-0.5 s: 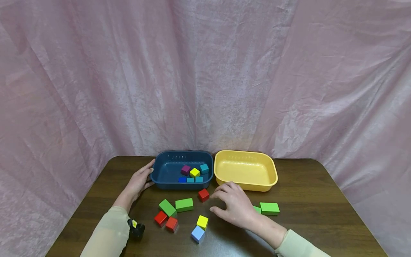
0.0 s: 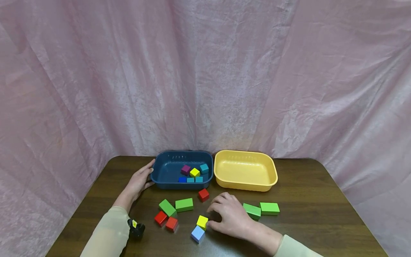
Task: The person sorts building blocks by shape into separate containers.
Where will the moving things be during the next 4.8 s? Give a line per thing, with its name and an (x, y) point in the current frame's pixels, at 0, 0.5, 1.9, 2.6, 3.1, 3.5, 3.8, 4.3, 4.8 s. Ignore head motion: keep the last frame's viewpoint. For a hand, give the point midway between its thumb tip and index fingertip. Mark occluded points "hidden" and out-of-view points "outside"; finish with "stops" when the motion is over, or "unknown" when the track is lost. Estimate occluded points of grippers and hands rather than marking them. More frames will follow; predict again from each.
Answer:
yellow cube block: (202, 222) (202, 222) (202, 219) (206, 207) (213, 191) (216, 182) (216, 173) (212, 164) (208, 162)
right hand: (205, 218) (204, 221) (203, 218) (206, 206) (213, 191) (217, 183) (217, 174) (214, 164) (209, 163)

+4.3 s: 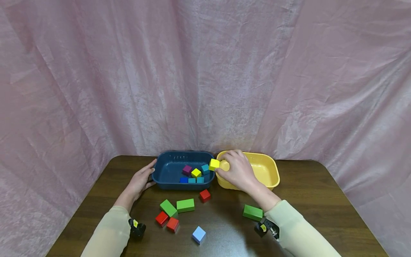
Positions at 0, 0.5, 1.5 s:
right hand: (216, 165) (210, 163) (206, 164)

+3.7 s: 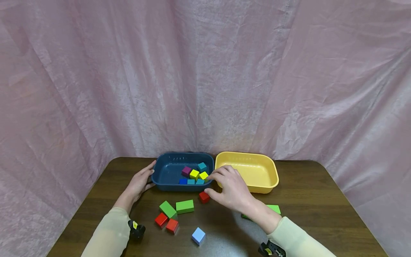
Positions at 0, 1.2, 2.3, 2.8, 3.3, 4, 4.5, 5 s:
light blue cube block: (198, 236) (198, 236) (198, 235) (199, 232) (199, 231) (199, 231) (201, 221) (207, 203)
right hand: (204, 185) (203, 217) (198, 235) (201, 231) (200, 231) (200, 230) (201, 221) (208, 203)

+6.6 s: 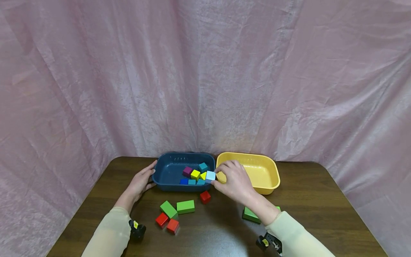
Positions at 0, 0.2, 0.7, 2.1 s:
light blue cube block: (211, 177) (210, 174) (208, 169) (197, 166)
right hand: (212, 178) (211, 175) (209, 170) (198, 165)

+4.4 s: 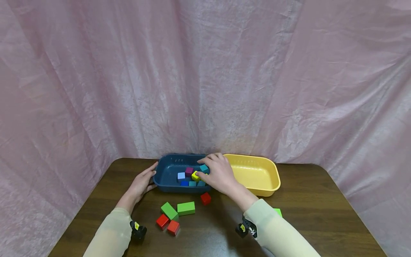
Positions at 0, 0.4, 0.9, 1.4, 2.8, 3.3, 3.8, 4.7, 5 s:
right hand: (195, 168) (194, 177) (194, 186) (192, 194) (178, 220) (175, 227) stops

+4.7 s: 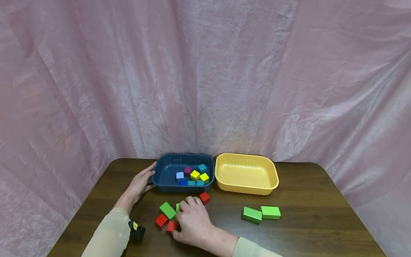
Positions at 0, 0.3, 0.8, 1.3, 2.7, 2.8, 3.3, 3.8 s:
red cube block: (171, 227) (172, 227) (174, 223) (179, 212) (192, 177) (192, 175) (195, 169) (196, 166)
right hand: (174, 228) (174, 228) (176, 223) (181, 212) (195, 176) (195, 175) (197, 168) (198, 166)

